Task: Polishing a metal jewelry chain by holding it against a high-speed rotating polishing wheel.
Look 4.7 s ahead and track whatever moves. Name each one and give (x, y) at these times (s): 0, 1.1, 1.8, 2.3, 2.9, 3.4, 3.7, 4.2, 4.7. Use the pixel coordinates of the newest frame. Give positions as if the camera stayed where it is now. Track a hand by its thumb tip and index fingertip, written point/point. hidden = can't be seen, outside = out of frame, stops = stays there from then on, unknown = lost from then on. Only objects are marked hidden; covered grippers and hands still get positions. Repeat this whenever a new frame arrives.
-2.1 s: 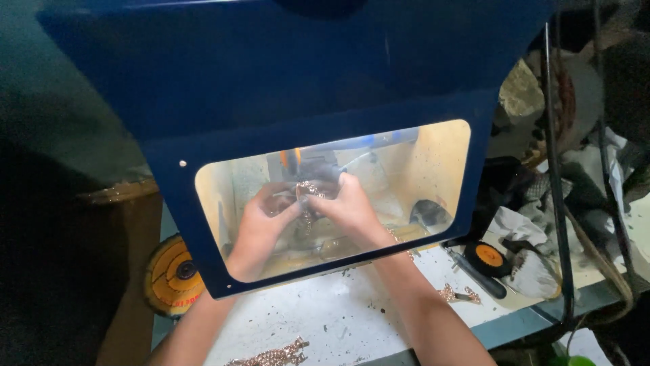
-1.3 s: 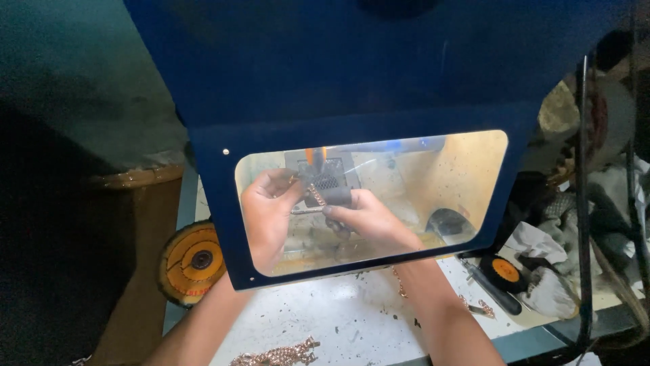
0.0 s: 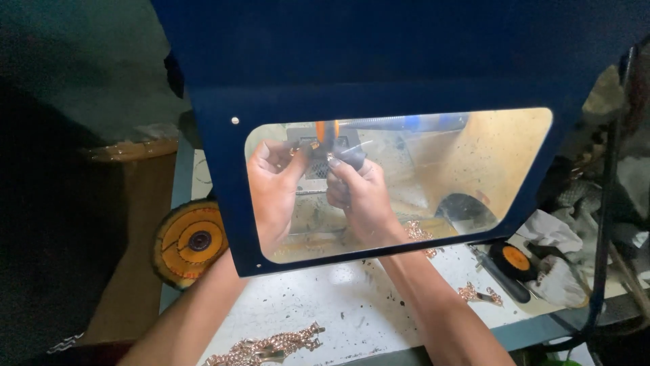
left hand: (313, 145)/(302, 147) (307, 144)/(298, 140) (309, 146)/(299, 140) (302, 144)/(296, 147) (298, 145)/(293, 151) (298, 145)/(295, 150) (298, 144)/(294, 150) (298, 144)/(294, 150) (303, 147)/(295, 150)
right hand: (329, 159)/(343, 177) (323, 154)/(340, 177) (333, 162)/(348, 179) (326, 164)/(326, 166) (321, 156)/(322, 165) (324, 153)/(320, 161) (323, 151)/(316, 159) (324, 151)/(313, 159) (325, 154)/(315, 165)

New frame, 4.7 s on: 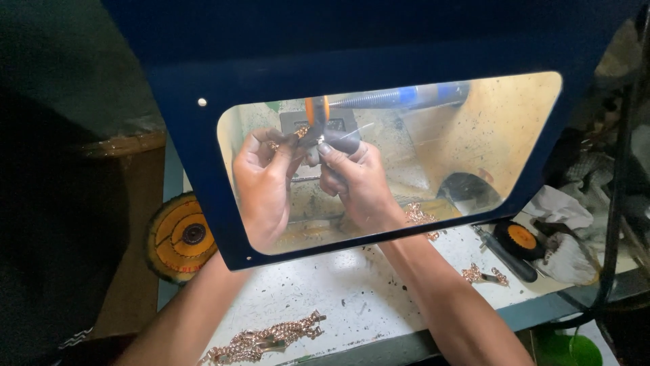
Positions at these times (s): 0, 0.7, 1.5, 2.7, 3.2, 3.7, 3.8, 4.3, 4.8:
rose-gold chain bracelet: (309, 133) (320, 154) (324, 140) (322, 141) (311, 136) (304, 131) (303, 131) (306, 133) (323, 150)
left hand: (292, 132)/(284, 136) (301, 137)/(288, 136) (302, 127)/(288, 122) (307, 125)/(296, 123) (297, 129)/(286, 130) (292, 133)/(281, 133) (290, 134)/(282, 134) (293, 137)/(281, 136) (297, 156)/(285, 149)
right hand: (316, 139)/(306, 152) (337, 172)/(331, 171) (337, 154)/(352, 160) (338, 158)/(348, 173) (324, 146)/(337, 163) (321, 141)/(322, 146) (319, 140)/(321, 146) (318, 142)/(315, 150) (339, 150)/(329, 146)

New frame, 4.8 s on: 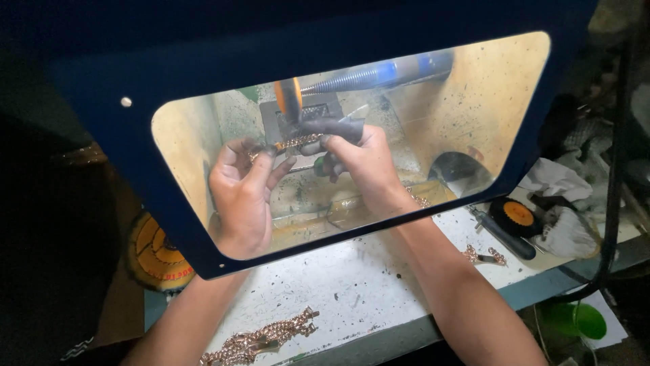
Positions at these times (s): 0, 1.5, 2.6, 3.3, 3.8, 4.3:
rose-gold chain bracelet: (300, 140) (302, 162) (296, 129) (292, 127) (284, 123) (292, 130)
left hand: (272, 149)/(259, 143) (299, 150)/(294, 139) (285, 122)/(274, 107) (270, 122)/(256, 106) (263, 125)/(256, 106) (266, 127)/(265, 112)
right hand: (316, 139)/(306, 136) (304, 142)/(301, 125) (304, 131)/(310, 142) (302, 132)/(305, 148) (293, 131)/(304, 150) (300, 149)/(292, 146)

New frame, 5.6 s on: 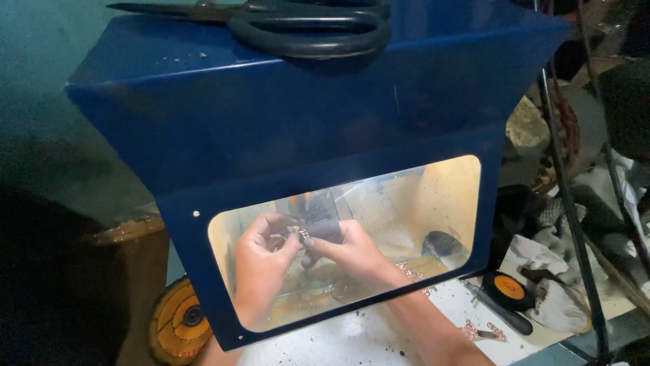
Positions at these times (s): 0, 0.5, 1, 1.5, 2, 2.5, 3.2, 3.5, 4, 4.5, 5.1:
rose-gold chain bracelet: (304, 235) (301, 217) (300, 216) (301, 218) (303, 218) (306, 220) (305, 221) (305, 219) (305, 221) (319, 214) (313, 216)
left hand: (299, 233)/(300, 222) (301, 212)/(300, 201) (295, 211)/(297, 200) (294, 215)/(294, 203) (294, 214)/(294, 204) (293, 214)/(292, 207) (292, 220)/(294, 205) (296, 211)/(295, 203) (288, 210)/(288, 205) (289, 228)/(309, 228) (315, 246)/(309, 236)
right hand: (302, 241)/(297, 248) (296, 215)/(302, 233) (288, 215)/(297, 240) (294, 217)/(291, 227) (291, 221)/(285, 218) (294, 223)/(286, 221) (301, 232)/(285, 225) (292, 221)/(288, 241) (295, 225)/(292, 235) (314, 219)/(302, 205) (310, 229)/(298, 212)

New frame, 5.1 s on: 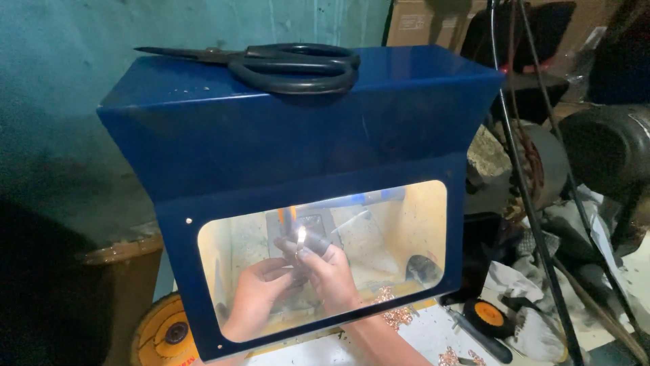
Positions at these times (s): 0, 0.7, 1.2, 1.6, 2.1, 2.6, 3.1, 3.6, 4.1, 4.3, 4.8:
rose-gold chain bracelet: (301, 237) (306, 238) (310, 248) (312, 247) (308, 250) (297, 246) (288, 253) (293, 255) (297, 249) stops
left hand: (301, 267)/(297, 258) (302, 273)/(298, 274) (293, 277)/(293, 275) (293, 273)/(290, 264) (292, 265)/(287, 256) (287, 259)/(282, 250) (284, 256)/(282, 245) (277, 243)/(279, 231) (290, 252)/(289, 240) (297, 259)/(293, 245) (290, 256)/(287, 243)
right hand: (297, 248)/(287, 233) (308, 238)/(292, 232) (316, 237)/(307, 222) (309, 239)/(305, 224) (308, 235)/(318, 220) (305, 243)/(300, 251) (275, 268)/(291, 224) (293, 267)/(283, 234) (305, 254)/(300, 228) (305, 253)/(301, 228) (310, 250)/(305, 225)

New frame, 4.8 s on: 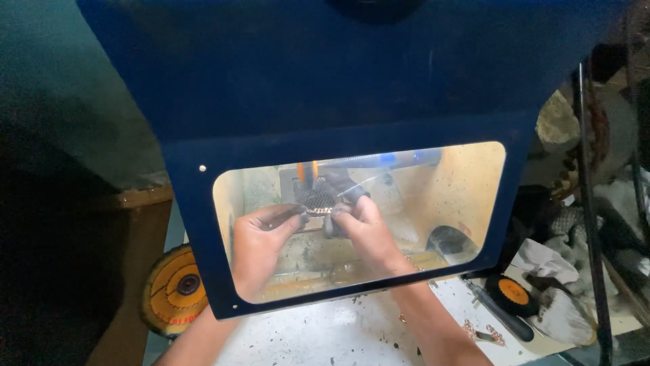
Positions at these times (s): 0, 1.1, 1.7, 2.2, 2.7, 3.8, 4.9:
rose-gold chain bracelet: (319, 211) (313, 195) (296, 185) (306, 201) (310, 201) (310, 195) (307, 299)
left hand: (307, 217)/(304, 203) (295, 189)/(285, 184) (277, 189)/(271, 188) (288, 191)/(292, 181) (287, 192)/(294, 185) (286, 183)/(292, 172) (293, 276)/(290, 259)
right hand: (328, 213)/(323, 185) (313, 202)/(321, 206) (299, 189)/(305, 200) (309, 210)/(306, 219) (316, 207)/(320, 226) (313, 200)/(310, 214) (300, 296)/(297, 295)

